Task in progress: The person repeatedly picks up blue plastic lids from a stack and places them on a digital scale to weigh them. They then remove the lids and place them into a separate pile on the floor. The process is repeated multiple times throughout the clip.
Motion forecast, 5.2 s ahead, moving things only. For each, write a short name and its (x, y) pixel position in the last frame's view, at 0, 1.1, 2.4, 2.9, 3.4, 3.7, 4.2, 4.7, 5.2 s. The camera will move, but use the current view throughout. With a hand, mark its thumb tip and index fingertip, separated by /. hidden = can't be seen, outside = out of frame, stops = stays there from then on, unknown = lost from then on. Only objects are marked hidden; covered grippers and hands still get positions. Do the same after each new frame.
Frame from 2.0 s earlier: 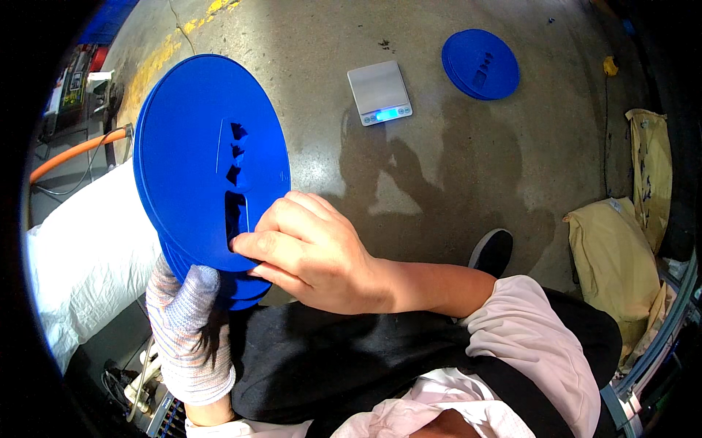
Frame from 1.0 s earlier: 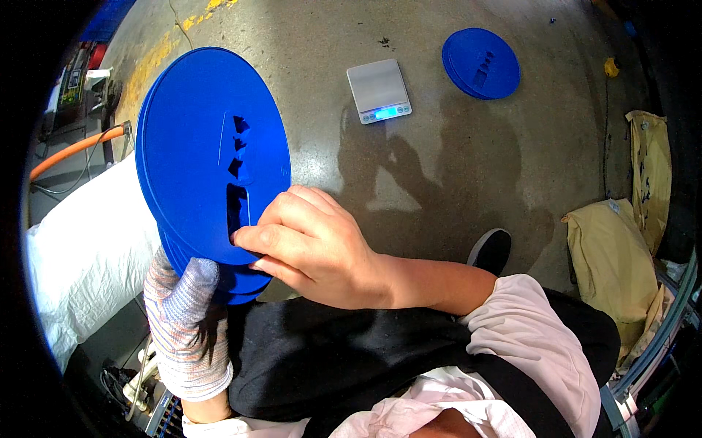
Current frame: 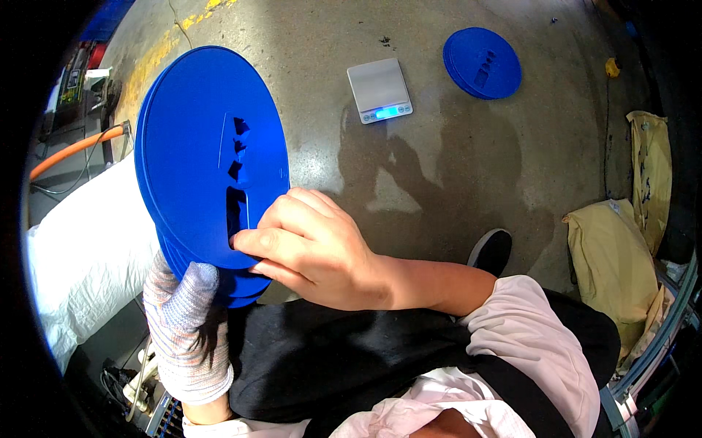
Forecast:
stack of blue plastic lids: (209, 184) (209, 183) (213, 197) (230, 173) (241, 164) (248, 171) (246, 163) (240, 164) (247, 155)
blue plastic lid: (215, 157) (215, 156) (390, 26) (456, 45) (490, 60) (482, 61) (413, 53) (376, 78) (380, 81)
left hand: (223, 282)/(204, 226) (205, 269)/(211, 229) (187, 260)/(192, 223) (204, 242)/(218, 207) (199, 238)/(217, 206) (207, 243)/(209, 200) (198, 229)/(210, 197) (192, 224)/(209, 194) (199, 210)/(213, 185)
right hand: (259, 265)/(241, 242) (260, 268)/(246, 244) (396, 92)/(392, 69) (252, 259)/(237, 221) (480, 84)/(483, 75) (476, 95)/(480, 86) (424, 100)/(426, 92) (395, 120)/(395, 112) (378, 140)/(382, 126)

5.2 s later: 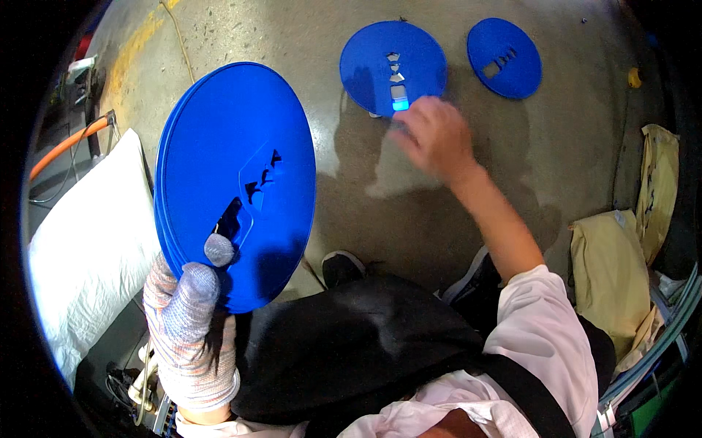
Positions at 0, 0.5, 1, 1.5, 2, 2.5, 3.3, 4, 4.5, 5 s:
stack of blue plastic lids: (236, 186) (240, 131) (204, 143) (200, 137) hidden hidden (178, 194) (178, 195) (177, 197) (173, 199)
blue plastic lid: (393, 68) (393, 68) (393, 68) (393, 68) (393, 68) (393, 68) (393, 68) (386, 74) (507, 57) (440, 70)
left hand: (186, 275)/(198, 223) (180, 197)/(208, 170) (150, 170)/(179, 151) (156, 134)/(186, 126) unknown
right hand: (390, 141)/(396, 126) (325, 366)/(309, 339) (298, 352)/(270, 328) (285, 349)/(259, 325) (283, 368)/(259, 347) (284, 380)/(257, 359) (417, 131)/(419, 120) (410, 118)/(413, 108) (502, 91)/(510, 84) (417, 162)/(417, 154)

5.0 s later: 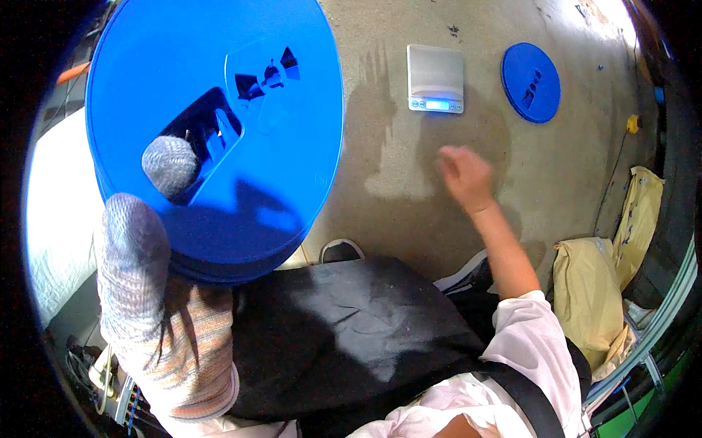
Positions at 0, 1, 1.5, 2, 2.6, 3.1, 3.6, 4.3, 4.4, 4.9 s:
stack of blue plastic lids: (214, 127) (228, 123) (228, 122) (232, 118) (236, 116) (236, 116) (239, 113) (250, 116) (239, 121) (266, 130)
left hand: (115, 241)/(128, 160) (182, 274)/(133, 191) (200, 265)/(129, 191) (205, 257)/(138, 183) (210, 252)/(147, 175) (216, 253)/(154, 175) (217, 251)/(156, 165) (182, 272)/(150, 147) (177, 262)/(141, 160) (178, 242)/(197, 163)
right hand: (441, 161)/(444, 153) (365, 221)/(364, 216) (365, 219)/(364, 213) (367, 218)/(364, 212) (366, 216)/(365, 212) (367, 215)/(366, 211) (368, 215)/(367, 210) (409, 162)/(411, 155) (437, 137)/(442, 132) (441, 92)/(469, 92)

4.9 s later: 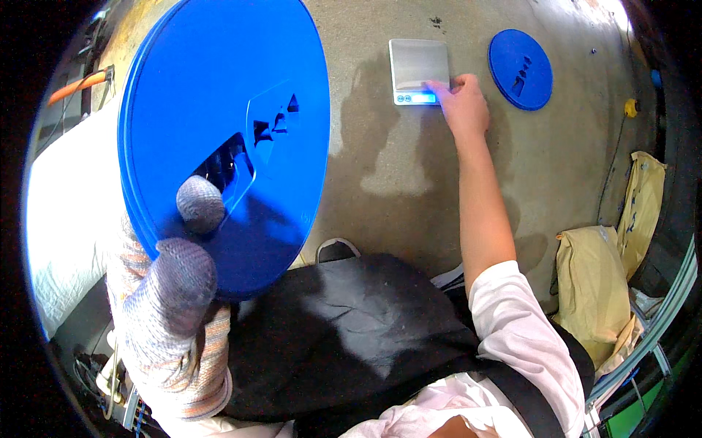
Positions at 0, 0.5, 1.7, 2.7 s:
stack of blue plastic lids: (225, 142) (214, 148) (221, 142) (290, 130)
silver digital scale: (420, 72) (419, 72) (429, 54) (214, 144)
left hand: (149, 254)/(168, 179) (145, 248)/(177, 173) (180, 239)/(178, 167) (221, 252)/(178, 174)
right hand: (430, 86)/(460, 83) (425, 87)/(453, 83) (444, 96)/(442, 72) (498, 86)/(515, 79)

